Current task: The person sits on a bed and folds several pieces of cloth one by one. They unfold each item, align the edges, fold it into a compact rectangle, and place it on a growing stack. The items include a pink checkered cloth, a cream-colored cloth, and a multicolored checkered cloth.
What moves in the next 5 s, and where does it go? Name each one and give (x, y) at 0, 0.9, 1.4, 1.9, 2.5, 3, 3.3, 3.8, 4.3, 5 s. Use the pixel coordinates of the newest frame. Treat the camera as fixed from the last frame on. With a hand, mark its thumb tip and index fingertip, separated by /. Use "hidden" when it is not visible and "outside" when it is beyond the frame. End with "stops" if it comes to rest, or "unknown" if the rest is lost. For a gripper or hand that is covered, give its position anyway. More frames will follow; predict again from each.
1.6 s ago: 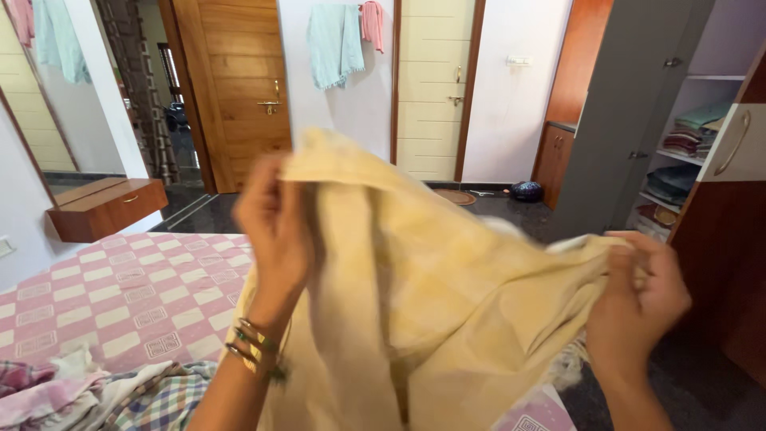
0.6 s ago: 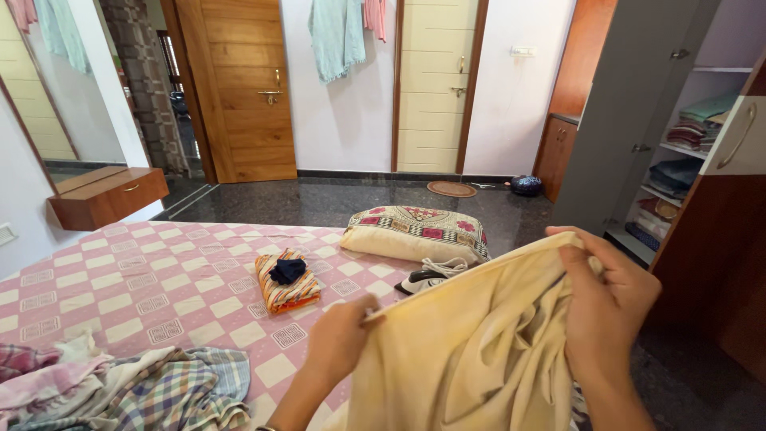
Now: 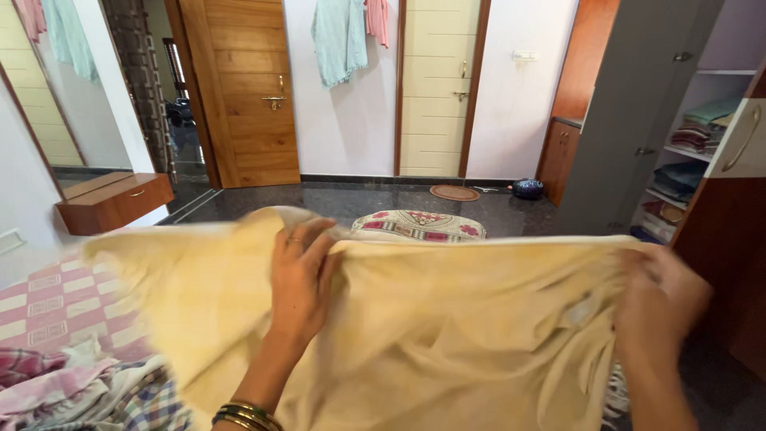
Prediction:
cream-yellow fringed cloth: (395, 329) (434, 337) (396, 343) (393, 430) outside outside outside outside outside outside
left hand: (333, 247)/(332, 236) (366, 265)/(358, 263) (238, 220)/(250, 229) (283, 334)/(285, 352) outside outside outside outside outside outside
right hand: (630, 245)/(621, 243) (511, 233)/(508, 230) (510, 269)/(505, 269) (457, 344)/(486, 341) outside outside outside outside outside outside

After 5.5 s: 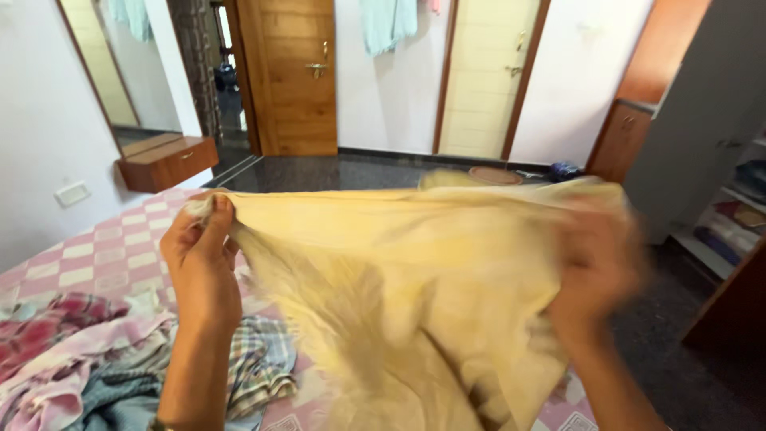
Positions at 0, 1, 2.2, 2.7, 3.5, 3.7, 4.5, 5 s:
cream-yellow fringed cloth: (419, 293) (443, 351) (364, 364) (432, 396) (393, 356) (450, 345) (467, 191) (459, 269)
left hand: (220, 211)/(227, 209) (249, 172)/(256, 178) (219, 261)/(231, 258) (415, 351)/(422, 337) (310, 275)/(309, 275) (334, 320)/(337, 317) (344, 85)/(336, 73) (330, 144)/(312, 130)
right hand: (529, 238)/(522, 229) (601, 327)/(596, 324) (540, 378)/(541, 370) (447, 363)/(445, 356) (522, 370)/(519, 359) (616, 270)/(625, 265) (725, 132)/(721, 112) (668, 219)/(677, 209)

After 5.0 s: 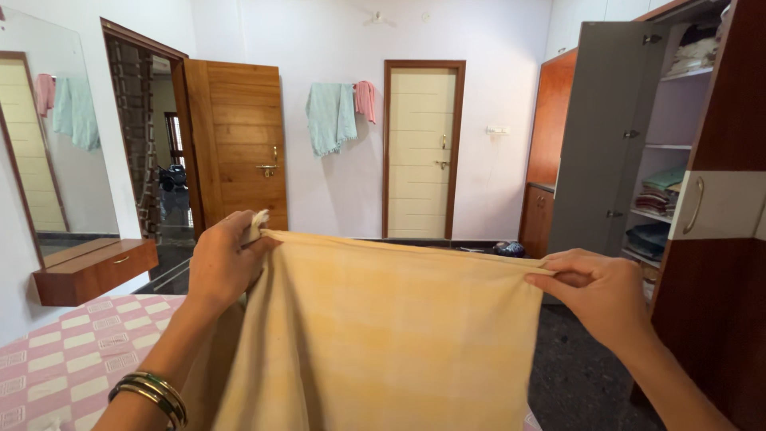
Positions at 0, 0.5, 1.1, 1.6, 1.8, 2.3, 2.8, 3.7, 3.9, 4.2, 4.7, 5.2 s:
cream-yellow fringed cloth: (389, 335) (460, 404) outside outside outside outside outside outside outside outside (407, 429) (431, 281)
left hand: (275, 238)/(259, 227) (285, 325)/(291, 313) (377, 422)/outside outside outside outside outside outside outside outside (310, 356)/(311, 354) (290, 190)/(292, 187)
right hand: (538, 277)/(544, 269) (621, 337)/(620, 323) outside outside outside outside outside outside outside outside (505, 351)/(519, 348) (579, 144)/(580, 139)

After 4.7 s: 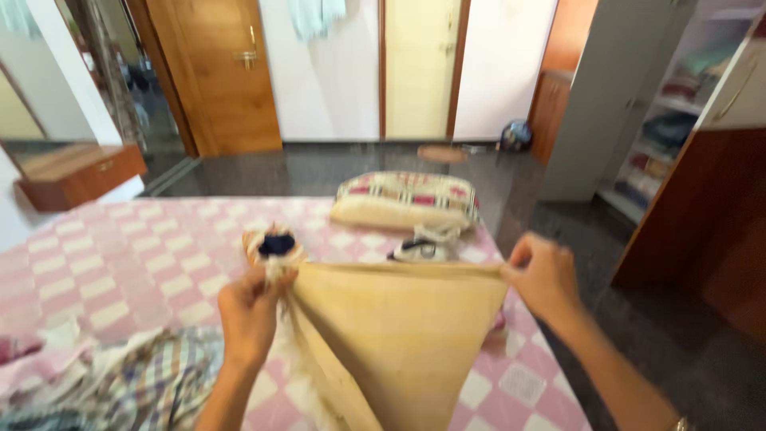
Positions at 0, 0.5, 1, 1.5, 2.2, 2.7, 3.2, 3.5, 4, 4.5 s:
cream-yellow fringed cloth: (395, 341) (420, 186) (410, 212) (412, 240) (439, 224) (486, 278) (401, 376) (382, 407) (359, 428) (426, 430)
left hand: (286, 275)/(288, 272) (217, 62)/(221, 58) (253, 80)/(261, 78) (361, 102)/(366, 88) (384, 319)/(389, 291) (247, 307)/(251, 296) (161, 322)/(176, 298) (227, 348)/(236, 324) outside/(339, 397) outside
right hand: (501, 261)/(516, 257) outside (600, 45)/(611, 48) (493, 95)/(495, 70) (431, 25)/(453, 43) (668, 117)/(663, 116) (620, 257)/(619, 259) (515, 323)/(525, 330) (501, 429)/(502, 422) (576, 390)/(566, 392)

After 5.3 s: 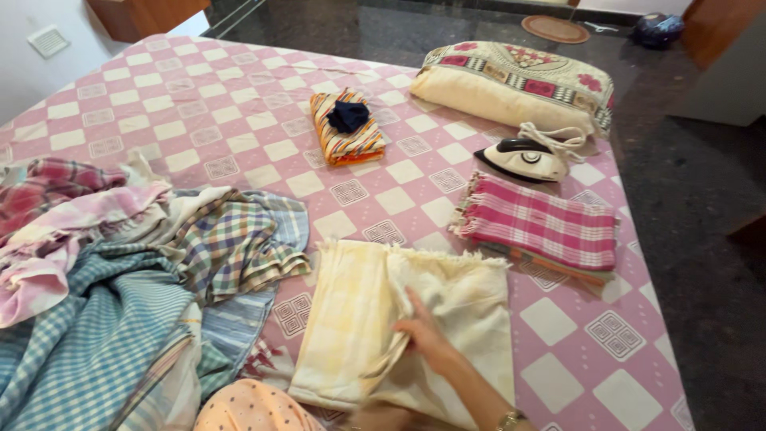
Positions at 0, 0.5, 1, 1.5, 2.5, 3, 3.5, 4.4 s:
cream-yellow fringed cloth: (407, 329) (409, 333) (414, 329) (410, 318) (437, 341) (421, 335) (413, 357) (418, 354)
left hand: (400, 395)/(406, 383) (374, 317)/(353, 318) (385, 312)/(388, 258) (370, 246)/(359, 253) (426, 289)/(426, 254) (375, 305)/(376, 298) (382, 347)/(361, 328) (371, 377)/(380, 350)
right hand: (394, 325)/(405, 286) (417, 335)/(424, 316) (454, 292)/(460, 266) (468, 313)/(507, 290) (480, 342)/(494, 302) (390, 345)/(400, 307) (448, 388)/(450, 372) outside/(453, 418)

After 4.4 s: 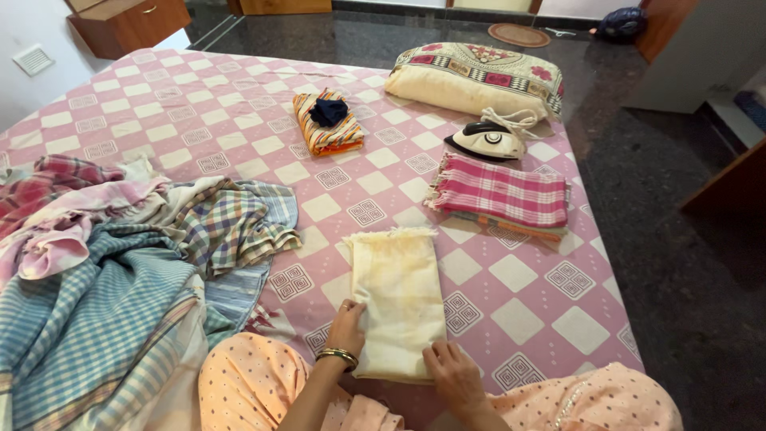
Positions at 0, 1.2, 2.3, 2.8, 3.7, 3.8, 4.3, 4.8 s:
cream-yellow fringed cloth: (397, 305) (392, 268) (393, 282) (425, 273) (417, 301) (415, 306) (468, 223) (492, 189)
left hand: (358, 330)/(364, 306) (402, 283)/(386, 241) (362, 295)/(364, 303) (336, 289)/(340, 290) (367, 296)/(340, 273) (365, 314)/(331, 308) (391, 212)/(398, 208) (463, 183)/(462, 170)
right hand: (436, 366)/(429, 353) (384, 268)/(393, 242) (382, 320)/(369, 296) (503, 256)/(498, 244) (463, 293)/(484, 270) (464, 302)/(479, 277) (528, 227)/(548, 190) (518, 191)/(527, 172)

